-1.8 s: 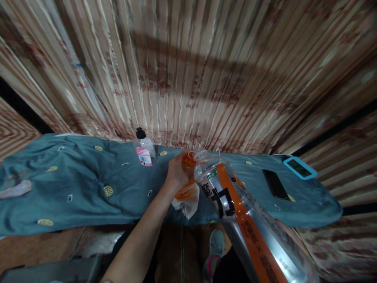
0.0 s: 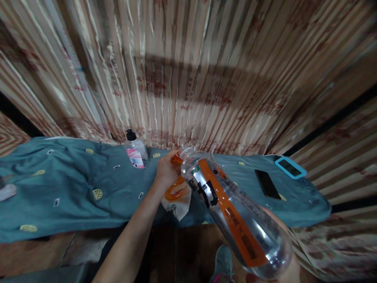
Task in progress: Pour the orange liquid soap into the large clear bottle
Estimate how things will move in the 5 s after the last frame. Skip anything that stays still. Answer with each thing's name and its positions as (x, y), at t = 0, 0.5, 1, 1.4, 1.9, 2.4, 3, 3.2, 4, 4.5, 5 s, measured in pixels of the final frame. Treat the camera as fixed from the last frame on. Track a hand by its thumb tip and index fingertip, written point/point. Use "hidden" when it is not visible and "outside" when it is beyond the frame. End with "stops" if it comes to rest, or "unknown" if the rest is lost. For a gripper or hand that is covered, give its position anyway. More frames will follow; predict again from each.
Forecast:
right hand: (246, 267)/(254, 211) (242, 265)/(257, 215) (244, 270)/(260, 213) (250, 269)/(257, 213) (251, 270)/(261, 216) (249, 268)/(262, 210) (247, 275)/(263, 213) (247, 271)/(261, 211) (255, 263)/(261, 204) (253, 259)/(259, 203) (248, 270)/(265, 210)

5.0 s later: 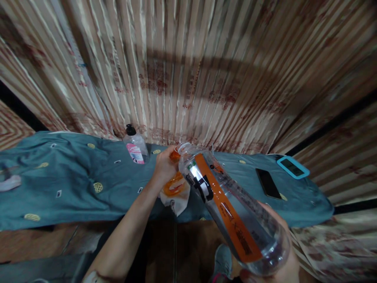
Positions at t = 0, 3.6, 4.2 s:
right hand: (240, 264)/(260, 206) (230, 268)/(259, 212) (230, 266)/(258, 212)

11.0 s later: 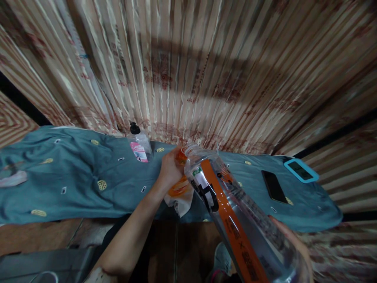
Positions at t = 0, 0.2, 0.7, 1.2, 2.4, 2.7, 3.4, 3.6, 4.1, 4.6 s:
right hand: (259, 267)/(278, 225) (274, 238)/(270, 222) (272, 234)/(267, 222) (270, 229)/(262, 221) (272, 244)/(271, 222) (273, 243)/(267, 218) (248, 266)/(271, 219) (257, 253)/(272, 219) (243, 248)/(266, 216) (245, 251)/(262, 217)

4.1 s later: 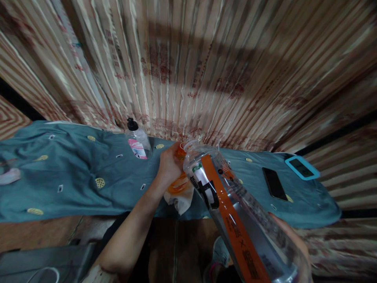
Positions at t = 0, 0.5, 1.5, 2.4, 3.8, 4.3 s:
right hand: (245, 250)/(270, 218) (247, 253)/(266, 218) (255, 247)/(269, 219) (259, 243)/(267, 218) (251, 251)/(263, 218) (247, 266)/(268, 219)

